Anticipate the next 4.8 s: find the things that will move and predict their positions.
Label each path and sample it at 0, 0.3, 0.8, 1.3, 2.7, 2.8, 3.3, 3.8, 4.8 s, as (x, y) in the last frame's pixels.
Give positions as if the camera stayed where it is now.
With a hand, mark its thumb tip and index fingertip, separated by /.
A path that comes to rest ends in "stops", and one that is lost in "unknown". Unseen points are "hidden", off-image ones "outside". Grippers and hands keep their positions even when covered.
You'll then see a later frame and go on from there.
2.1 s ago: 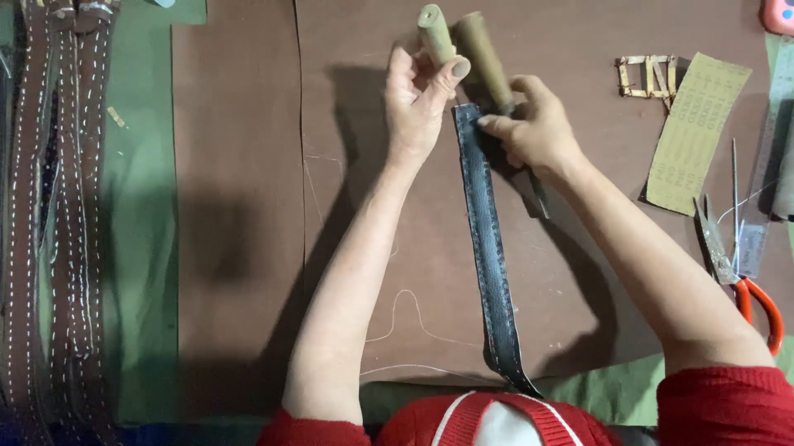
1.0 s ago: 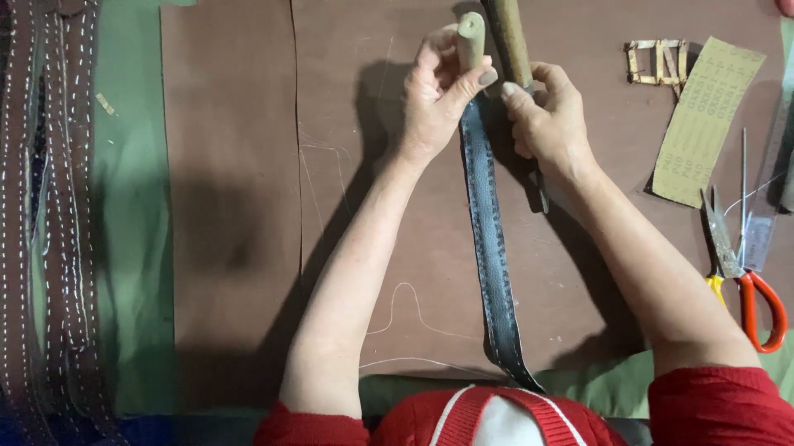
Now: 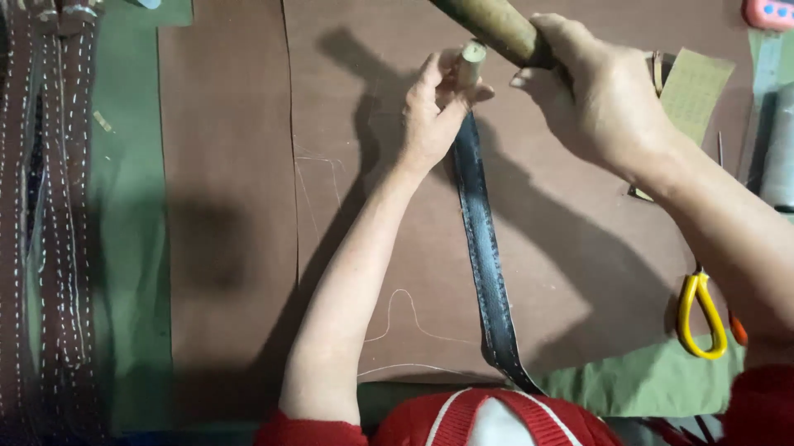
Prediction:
wooden-handled awl: (469, 69) (468, 63) (416, 46) (438, 51) (466, 60) (469, 58) (443, 67) (387, 56) (428, 68)
wooden-handled knife: (536, 50) (509, 94) (486, 100) (487, 99) (540, 20) (526, 35) (479, 89) (481, 93) (484, 93)
left hand: (478, 86)/(468, 64) (473, 93)/(468, 51) (440, 60)/(420, 46) (450, 66)/(448, 39) (476, 88)/(465, 45) (474, 90)/(462, 47) (473, 85)/(437, 61) (423, 60)/(404, 47) (457, 76)/(445, 55)
right hand: (521, 76)/(539, 15) (483, 113)/(507, 84) (465, 133)/(494, 77) (464, 133)/(492, 77) (555, 49)/(548, 8) outside/(606, 27) (463, 118)/(488, 98) stops

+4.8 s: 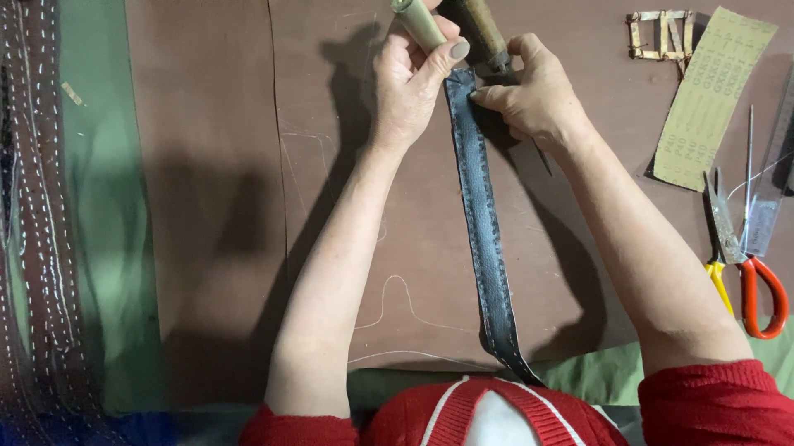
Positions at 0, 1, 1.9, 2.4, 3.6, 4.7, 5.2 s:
wooden-handled awl: (428, 32) (428, 36) (461, 40) (463, 37) (401, 13) (447, 27) (462, 18)
wooden-handled knife: (494, 61) (497, 58) hidden hidden (501, 51) (501, 48) (504, 29)
left hand: (461, 41)/(447, 15) (459, 42)/(445, 16) (487, 51)/(483, 23) (495, 55)/(487, 22) (424, 8)/(420, 11) (467, 39)/(461, 28) (481, 42)/outside
right hand: (474, 92)/(498, 63) (475, 92)/(497, 63) outside outside/(718, 30) (472, 97)/(513, 8) (472, 98)/(508, 11) outside

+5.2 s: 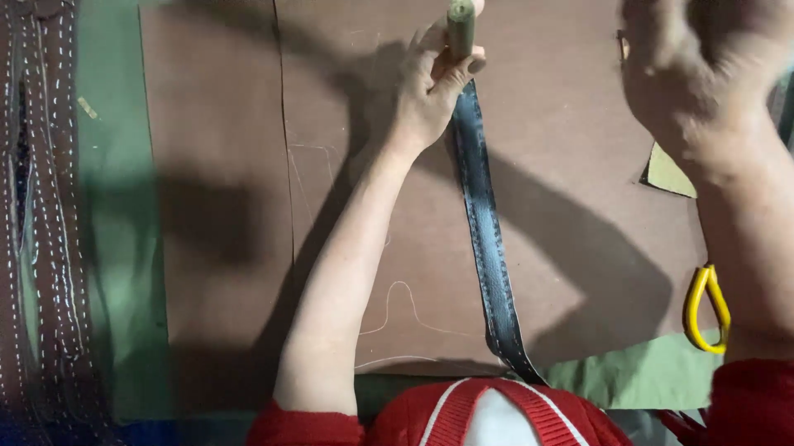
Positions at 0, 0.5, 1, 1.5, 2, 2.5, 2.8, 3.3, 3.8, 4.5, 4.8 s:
wooden-handled awl: (460, 35) (465, 41) (452, 38) (428, 38) (455, 45) (439, 37) (437, 38) (440, 40) (460, 36) (467, 34) (429, 34)
wooden-handled knife: (500, 44) (504, 19) (493, 52) (492, 56) (494, 56) (494, 56) (493, 57) (491, 58) (491, 54) (552, 7) (503, 57)
left hand: (478, 56)/(471, 11) (478, 62)/(475, 38) (474, 61)/(469, 40) (463, 51)/(439, 39) (479, 63)/(454, 33) (463, 48)/(456, 42) (461, 50)/(455, 45) (464, 51)/(457, 42) (478, 58)/(471, 36) (473, 62)/(473, 27) (459, 50)/(429, 33)
right hand: outside (497, 51)/(498, 33) (466, 102)/(496, 41) (469, 102)/(497, 38) (473, 103)/(496, 39) (471, 102)/(495, 39) (471, 103)/(494, 40) (469, 103)/(493, 38) (473, 99)/(496, 42) (513, 48)/outside (476, 112)/(508, 34)

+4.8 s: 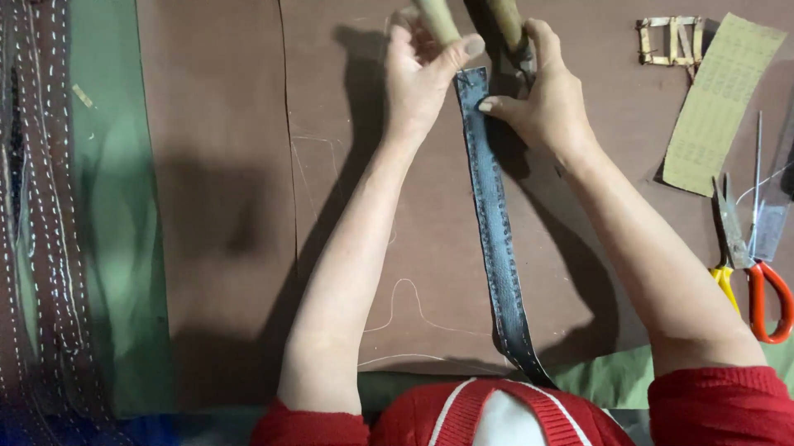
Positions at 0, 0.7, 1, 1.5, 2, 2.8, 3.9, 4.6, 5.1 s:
wooden-handled awl: (442, 25) (442, 26) (441, 26) (458, 32) (494, 33) (469, 23) (450, 20) (450, 17) (533, 90)
wooden-handled knife: (519, 50) (519, 54) (518, 54) (517, 55) (633, 69) outside outside outside (789, 130)
black stitched leather strap: (495, 230) (495, 230) (495, 230) (495, 230) (495, 230) (495, 230) (495, 230) (495, 230) (496, 248)
left hand: (474, 43)/(442, 23) (459, 33)/(458, 34) (459, 33)/(458, 32) (476, 41)/(472, 31) (499, 58)/(497, 18) (492, 48)/(481, 26) (471, 43)/(457, 5) (471, 43)/(457, 8) (516, 100)/(530, 75)
right hand: (489, 108)/(525, 25) (489, 108)/(524, 21) (489, 108)/(522, 22) (488, 106)/(523, 22) (664, 11)/(642, 37) outside outside outside (583, 67)/(537, 58)

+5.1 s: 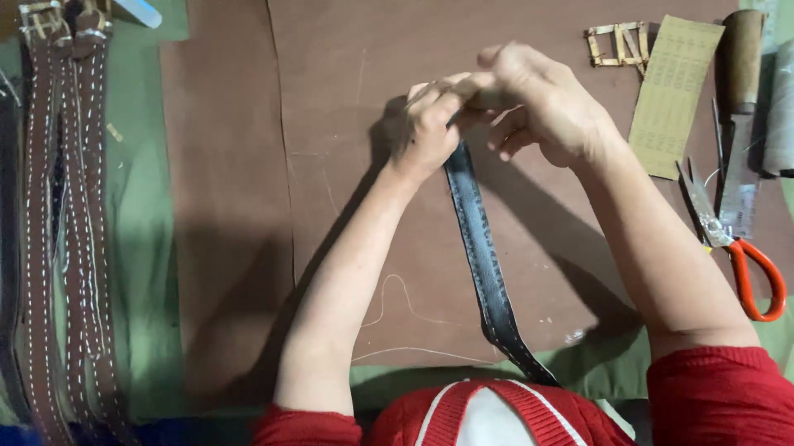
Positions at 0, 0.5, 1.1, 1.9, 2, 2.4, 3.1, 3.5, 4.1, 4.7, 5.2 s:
wooden-handled awl: (484, 89) (500, 124) (491, 129) (491, 122) (488, 123) (489, 127) (493, 125) (494, 120) (489, 121) (489, 117) (497, 112)
black stitched leather strap: (478, 242) (477, 237) (479, 224) (472, 219) (473, 219) (474, 220) (473, 214) (475, 215) (474, 217) (474, 223) (470, 222)
left hand: (478, 103)/(483, 78) (450, 90)/(448, 68) (447, 81)/(447, 65) (446, 84)/(448, 68) (447, 85)/(447, 68) (440, 89)/(444, 64) (431, 80)/(430, 67) (442, 82)/(441, 65) (445, 84)/(446, 65) (450, 90)/(454, 70) (453, 91)/(456, 71)
right hand: (504, 59)/(482, 62) (505, 131)/(501, 109) (495, 117)/(483, 127) (481, 131)/(485, 108) (483, 138)/(489, 103) (494, 116)/(475, 123) (492, 136)/(495, 111) (490, 129)/(497, 106) (484, 130)/(492, 106) (484, 119)/(478, 112) (498, 128)/(494, 94)

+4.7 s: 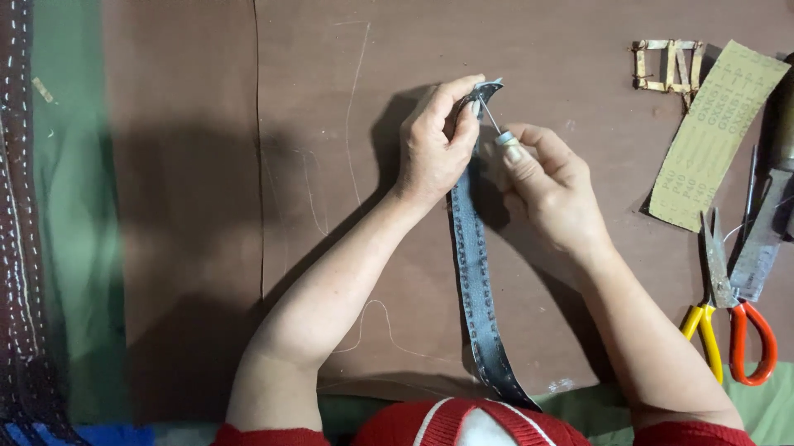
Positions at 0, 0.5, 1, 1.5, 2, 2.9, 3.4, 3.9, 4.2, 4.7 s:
left hand: (467, 102)/(476, 80) (470, 102)/(477, 81) (469, 102)/(472, 78) (453, 91)/(453, 64) (465, 93)/(463, 71) (469, 95)/(471, 75) (496, 115)/(508, 96) (480, 112)/(489, 94) (481, 114)/(497, 94) (482, 111)/(490, 90)
right hand: (505, 150)/(497, 137) (518, 161)/(521, 119) (517, 163)/(528, 125) (525, 160)/(525, 132) (520, 161)/(525, 129) (519, 158)/(525, 127) (513, 147)/(519, 115) (515, 160)/(522, 123) (522, 151)/(513, 132) (514, 151)/(516, 127)

